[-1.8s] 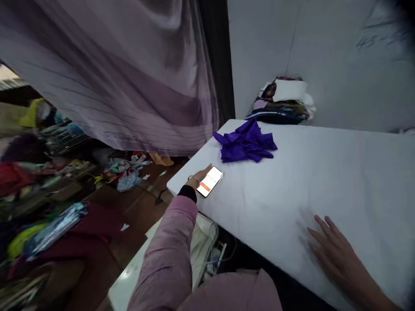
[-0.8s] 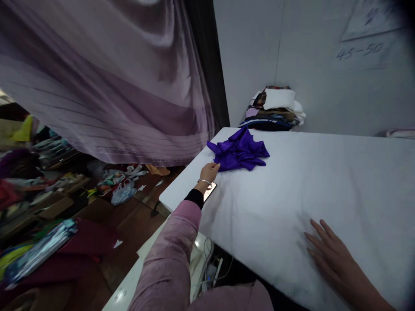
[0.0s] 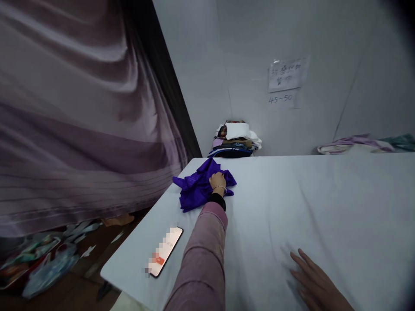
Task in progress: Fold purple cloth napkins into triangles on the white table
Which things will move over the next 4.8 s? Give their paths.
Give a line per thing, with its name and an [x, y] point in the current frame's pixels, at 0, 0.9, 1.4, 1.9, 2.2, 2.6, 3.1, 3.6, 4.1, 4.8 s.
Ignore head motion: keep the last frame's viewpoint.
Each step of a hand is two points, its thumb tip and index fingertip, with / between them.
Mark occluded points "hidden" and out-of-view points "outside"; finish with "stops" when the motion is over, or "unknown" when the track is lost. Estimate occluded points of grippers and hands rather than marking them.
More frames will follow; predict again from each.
purple cloth napkin: [220, 177] [333, 272] [329, 254] [310, 272] [303, 259] [310, 261] [329, 284] [345, 208] [301, 251] [315, 284]
left hand: [226, 174]/[226, 173] [344, 200]/[317, 219] [271, 151]/[250, 185] unknown
right hand: [303, 293]/[290, 270] [349, 308]/[365, 254] outside [377, 252]/[355, 237] outside/[356, 296] outside/[352, 294] [399, 282]/[379, 272] [329, 107]/[312, 107] [317, 298]/[295, 251] outside

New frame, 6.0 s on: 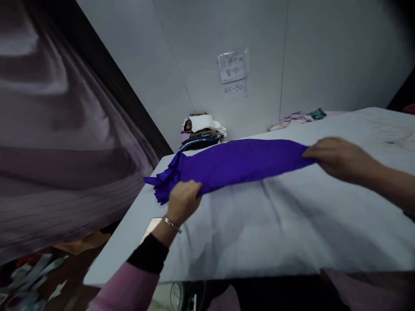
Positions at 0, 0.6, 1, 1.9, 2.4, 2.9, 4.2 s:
purple cloth napkin: [243, 162] [258, 207] [255, 212] stops
left hand: [199, 191]/[200, 188] [213, 260]/[219, 254] [233, 212]/[230, 200] [206, 249]/[213, 244] [205, 246]/[213, 241] [208, 267]/[213, 252] [262, 280]/[258, 252]
right hand: [316, 156]/[303, 156] [344, 248]/[325, 244] [271, 216]/[263, 200] [344, 255]/[323, 238] [339, 235]/[324, 226] [349, 262]/[328, 243] [336, 244]/[322, 234]

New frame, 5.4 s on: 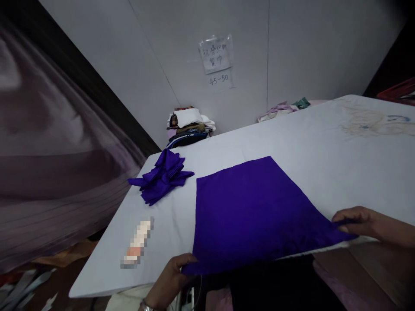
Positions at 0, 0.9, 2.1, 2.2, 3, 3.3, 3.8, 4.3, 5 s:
purple cloth napkin: [250, 214] [242, 188] [243, 188] [243, 188] [240, 184] [239, 185] [239, 185] [242, 186] [244, 187]
left hand: [198, 272]/[201, 272] [197, 181]/[198, 187] [199, 179]/[198, 185] [199, 180]/[197, 183] [234, 201]/[227, 190] [234, 201]/[227, 190] [226, 196]/[217, 187] [227, 197]/[219, 189] [207, 182]/[198, 179]
right hand: [334, 226]/[336, 229] [270, 156]/[269, 157] [268, 156]/[271, 160] [268, 156]/[271, 159] [242, 201]/[242, 186] [289, 186]/[290, 173] [247, 193]/[248, 177] [275, 186]/[273, 176] [281, 191]/[275, 187]

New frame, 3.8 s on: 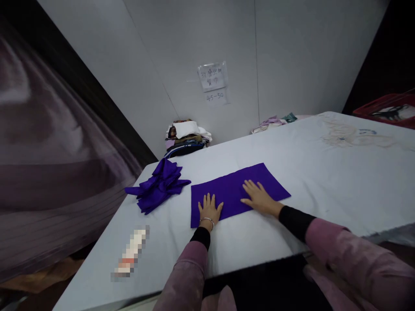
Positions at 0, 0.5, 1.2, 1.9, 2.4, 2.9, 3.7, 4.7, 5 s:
purple cloth napkin: [235, 192] [238, 193] [239, 194] [243, 189] [242, 195] [245, 195] [243, 192] [237, 192] [236, 193]
left hand: [222, 202]/[213, 195] [223, 203]/[215, 196] [204, 189]/[195, 187] [215, 199]/[208, 191] [216, 198]/[208, 192] [216, 185]/[209, 180] unknown
right hand: [242, 199]/[243, 184] [268, 192]/[266, 183] [274, 198]/[268, 194] [213, 200]/[213, 189] unknown

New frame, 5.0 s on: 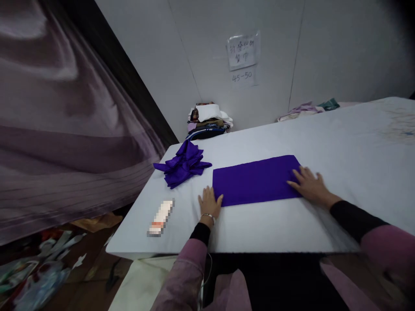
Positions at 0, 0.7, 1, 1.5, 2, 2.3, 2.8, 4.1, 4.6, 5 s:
purple cloth napkin: [258, 181] [256, 181] [255, 180] [253, 181] [254, 184] [252, 187] [253, 186] stops
left hand: [221, 195]/[213, 187] [241, 192]/[233, 183] [255, 193]/[245, 182] [228, 184]/[220, 178] [224, 188]/[217, 180] unknown
right hand: [288, 182]/[288, 171] [304, 200]/[303, 183] [306, 201]/[305, 184] [284, 167]/[288, 161] [296, 159]/[294, 159] [291, 159]/[291, 159] [292, 158]/[291, 157] [306, 178]/[304, 166] [312, 185]/[307, 173] [313, 185]/[309, 174]

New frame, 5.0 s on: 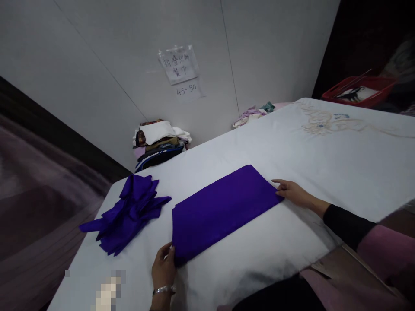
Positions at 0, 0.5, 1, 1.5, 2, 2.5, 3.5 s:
purple cloth napkin: [223, 211] [223, 211] [225, 208] [230, 205] [231, 204] [227, 205] [225, 203]
left hand: [172, 246]/[172, 244] [174, 251]/[175, 247] [176, 248]/[179, 243] [179, 244]/[182, 238] [180, 242]/[183, 238] [227, 245]/[219, 225] [204, 235]/[195, 222]
right hand: [276, 192]/[270, 181] [276, 194]/[270, 184] [280, 196]/[275, 186] [281, 196]/[277, 187] [283, 197]/[279, 190] [227, 257]/[218, 230] [274, 217]/[268, 196]

